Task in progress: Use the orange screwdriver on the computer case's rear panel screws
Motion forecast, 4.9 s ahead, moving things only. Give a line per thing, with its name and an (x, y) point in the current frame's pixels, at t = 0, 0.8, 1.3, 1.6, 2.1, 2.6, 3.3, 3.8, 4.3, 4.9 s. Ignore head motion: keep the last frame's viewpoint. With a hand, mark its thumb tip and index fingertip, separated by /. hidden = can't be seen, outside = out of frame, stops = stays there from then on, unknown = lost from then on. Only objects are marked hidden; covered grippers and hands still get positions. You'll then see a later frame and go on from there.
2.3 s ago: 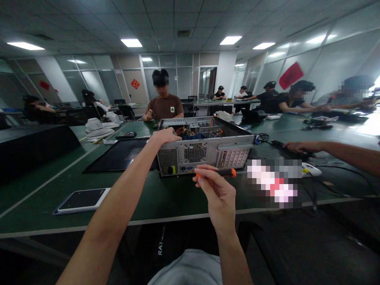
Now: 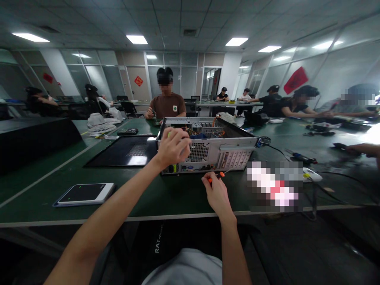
orange and black screwdriver: (220, 176) (210, 174) (210, 174) (209, 174) (209, 174) (214, 170) (208, 180) (205, 183) stops
left hand: (186, 146)/(189, 144) (193, 178)/(192, 179) (193, 178)/(192, 178) (193, 178)/(192, 178) (191, 177)/(191, 177) (188, 174)/(190, 175) (189, 171)/(188, 172) (190, 170)/(187, 170) stops
right hand: (204, 178)/(202, 180) (196, 175)/(193, 180) (196, 175)/(192, 180) (196, 175)/(192, 181) (195, 176)/(191, 181) (213, 172)/(214, 167) (213, 179)/(206, 178) (209, 183)/(203, 185) stops

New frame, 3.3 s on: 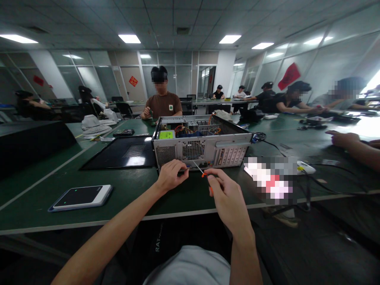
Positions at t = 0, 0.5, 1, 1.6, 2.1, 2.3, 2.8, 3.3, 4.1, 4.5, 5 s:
orange and black screwdriver: (205, 177) (202, 180) (203, 182) (205, 181) (206, 181) (205, 181) (199, 177) (182, 172) (155, 195) stops
left hand: (186, 169)/(185, 170) (187, 168)/(184, 168) (188, 169)/(186, 168) (188, 169)/(186, 167) (186, 167)/(186, 166) (186, 167)/(186, 166) (184, 164)/(183, 163) (171, 149)/(169, 149) (158, 171)/(159, 172) (158, 171)/(158, 171) (159, 170)/(155, 174)
right hand: (209, 176)/(203, 175) (205, 180)/(200, 182) (207, 181)/(201, 183) (208, 181)/(200, 180) (205, 181)/(196, 178) (205, 181)/(197, 180) (202, 180)/(196, 178) (181, 179)/(176, 166) (140, 209)/(149, 196) (144, 205)/(150, 195) (141, 206)/(150, 193)

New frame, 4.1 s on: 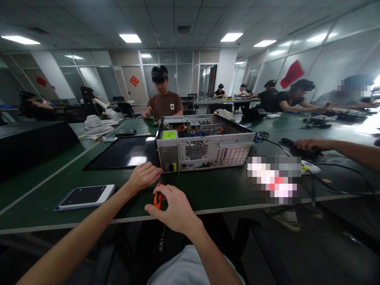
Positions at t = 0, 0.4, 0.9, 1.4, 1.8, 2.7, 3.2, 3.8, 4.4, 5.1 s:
left hand: (161, 171)/(162, 172) (161, 171)/(161, 171) (162, 170)/(158, 174) (158, 170)/(160, 168) (148, 128)/(150, 117) (184, 135)/(176, 130) stops

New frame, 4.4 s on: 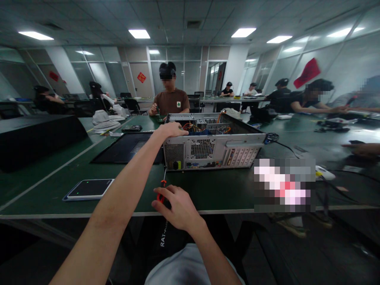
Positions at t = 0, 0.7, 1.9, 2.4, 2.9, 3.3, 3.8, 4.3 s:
orange and black screwdriver: (162, 188) (161, 189) (163, 190) (164, 189) (164, 189) (169, 187) (202, 173) (203, 185)
right hand: (152, 203)/(154, 192) (151, 207)/(154, 191) (149, 208)/(158, 193) (150, 206)/(157, 194) (152, 205)/(158, 193) (162, 197)/(162, 192) (188, 184)/(179, 179) (186, 185)/(179, 178)

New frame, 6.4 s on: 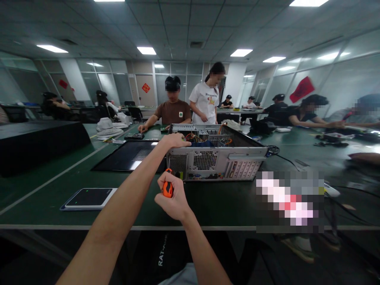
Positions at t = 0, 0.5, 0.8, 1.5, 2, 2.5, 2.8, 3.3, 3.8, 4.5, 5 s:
orange and black screwdriver: (169, 181) (167, 181) (167, 173) (163, 178) (164, 174) (166, 175) stops
left hand: (192, 144)/(184, 139) (191, 144)/(185, 141) (172, 131)/(176, 131) (171, 153)/(173, 146) (172, 150)/(178, 148) stops
right hand: (158, 198)/(166, 192) (152, 184)/(161, 183) (153, 174)/(168, 172) (145, 179)/(160, 172) (151, 183)/(161, 172) (154, 185)/(167, 182) (155, 187)/(160, 177) (154, 191)/(159, 177) (159, 187)/(163, 176) (158, 189)/(162, 179) (161, 189)/(169, 175)

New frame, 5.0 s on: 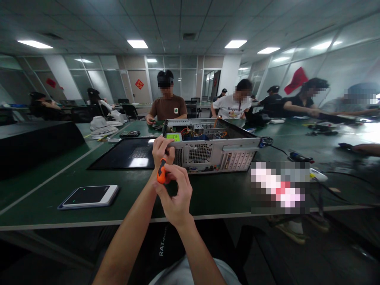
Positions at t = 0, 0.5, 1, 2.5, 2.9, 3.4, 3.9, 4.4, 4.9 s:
orange and black screwdriver: (162, 169) (161, 170) (161, 170) (164, 170) (171, 168) (185, 168) (219, 161) (233, 162) (235, 164)
left hand: (168, 147)/(174, 141) (168, 147)/(174, 141) (167, 146)/(174, 141) (166, 146)/(173, 141) (165, 147)/(173, 141) (166, 142)/(171, 141) (163, 137)/(170, 138) (164, 140)/(170, 143) (203, 181)/(204, 181)
right hand: (157, 182)/(164, 168) (153, 184)/(151, 177) (156, 182)/(155, 171) (158, 183)/(164, 168) (168, 179)/(168, 167) (191, 184)/(189, 169) (232, 178)/(232, 164) (248, 174)/(248, 163) (254, 176)/(251, 164)

